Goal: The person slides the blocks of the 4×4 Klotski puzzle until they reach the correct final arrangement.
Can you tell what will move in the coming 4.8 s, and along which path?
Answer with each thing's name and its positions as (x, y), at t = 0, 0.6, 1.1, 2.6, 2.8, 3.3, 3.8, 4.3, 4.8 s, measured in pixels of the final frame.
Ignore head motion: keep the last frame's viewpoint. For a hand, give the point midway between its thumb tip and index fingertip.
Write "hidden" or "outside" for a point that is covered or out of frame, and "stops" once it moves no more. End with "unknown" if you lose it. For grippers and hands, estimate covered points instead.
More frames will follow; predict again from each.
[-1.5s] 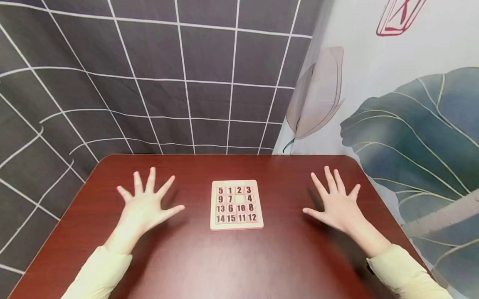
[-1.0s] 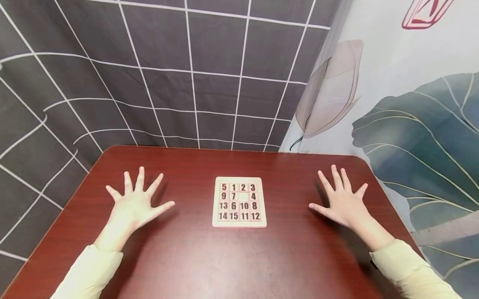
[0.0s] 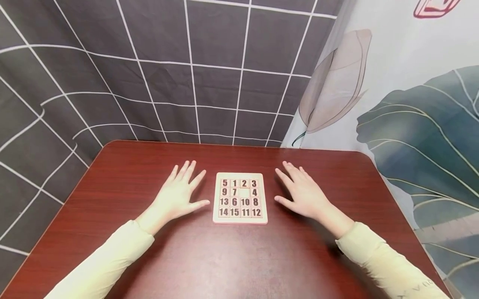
number 6 tile: (234, 202) (234, 202) (234, 202) (235, 201) (234, 195) (234, 191) stops
number 7 tile: (234, 192) (234, 192) (235, 192) hidden hidden hidden (244, 191) stops
number 10 tile: (245, 202) (245, 202) (245, 202) (245, 202) (245, 202) (245, 202) (244, 201) (234, 201) (234, 201)
left hand: (208, 187) (222, 197) (223, 199) unknown
right hand: (280, 184) (251, 199) (239, 205) (241, 212) (241, 207) (245, 206) (252, 213) (243, 213) (250, 223)

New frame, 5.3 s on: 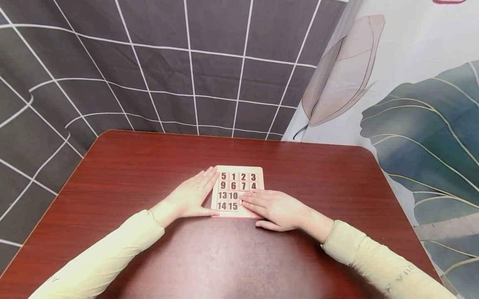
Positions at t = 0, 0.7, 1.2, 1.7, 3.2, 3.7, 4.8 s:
number 4 tile: (254, 186) (254, 186) (254, 186) (254, 186) (254, 187) hidden (254, 196)
number 12 tile: hidden hidden (255, 207) (244, 207) stops
right hand: (251, 214) (251, 209) (263, 217) (255, 220) (261, 208) (260, 205) (259, 191)

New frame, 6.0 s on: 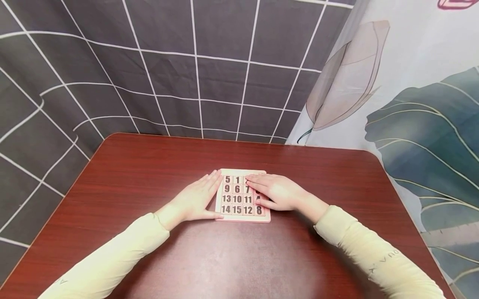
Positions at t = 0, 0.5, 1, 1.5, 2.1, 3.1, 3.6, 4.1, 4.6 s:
number 5 tile: (228, 179) (228, 179) (228, 179) (228, 179) (228, 179) (238, 180) hidden hidden hidden
right hand: (254, 194) (264, 194) (249, 191) (249, 191) (247, 190) (246, 190) (237, 197) (233, 195) (233, 194)

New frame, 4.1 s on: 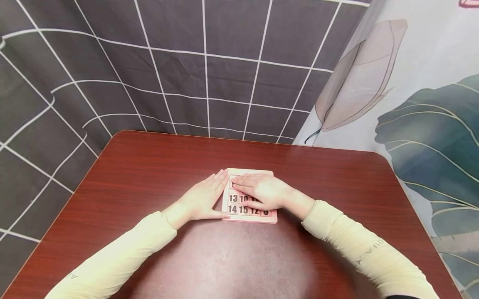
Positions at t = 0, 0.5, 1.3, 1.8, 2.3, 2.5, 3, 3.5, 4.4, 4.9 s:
number 12 tile: (254, 211) (254, 211) hidden hidden hidden hidden hidden hidden (255, 210) (244, 209)
number 13 tile: (233, 199) (233, 199) (233, 195) (233, 190) stops
number 14 tile: (232, 209) (232, 209) (232, 209) (232, 209) (233, 207) (233, 199) stops
number 15 tile: (243, 210) (243, 210) (243, 210) (243, 210) (243, 210) (243, 210) (243, 210) (242, 209) (233, 208) (233, 208)
right hand: (240, 195) (240, 194) (239, 205) (239, 205) (241, 219) (241, 213) (244, 211) (253, 224) (266, 224) (257, 223)

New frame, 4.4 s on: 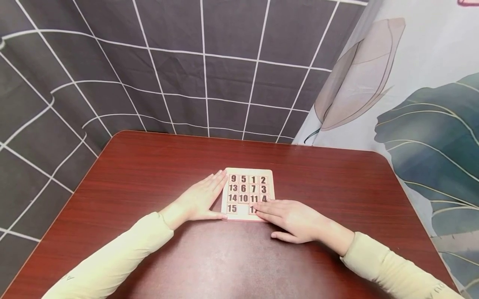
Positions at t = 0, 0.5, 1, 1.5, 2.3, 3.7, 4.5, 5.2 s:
number 4 tile: (264, 199) (264, 199) (264, 199) (264, 199) (264, 206) (265, 210) stops
number 8 tile: hidden hidden (265, 210) (255, 209) stops
number 12 tile: (254, 209) (243, 209) stops
right hand: (265, 224) (256, 223) (277, 224) (267, 224) (275, 219) (273, 197) (270, 197) (268, 192)

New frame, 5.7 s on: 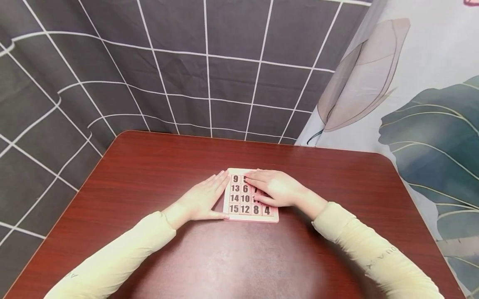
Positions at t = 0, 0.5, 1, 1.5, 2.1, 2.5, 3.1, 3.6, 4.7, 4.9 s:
number 5 tile: (245, 179) (255, 180) hidden hidden hidden hidden (255, 180) stops
number 14 tile: (235, 199) (235, 199) (235, 199) (235, 199) (235, 199) (235, 199) (235, 198) (235, 189) stops
number 15 tile: (234, 208) (234, 208) (234, 208) (234, 208) (234, 208) (234, 208) (234, 208) (234, 208) (235, 205) (235, 199)
right hand: (254, 190) (261, 191) (244, 191) (250, 191) (243, 199) (243, 192) (243, 209) (243, 200) (245, 215) (244, 209)

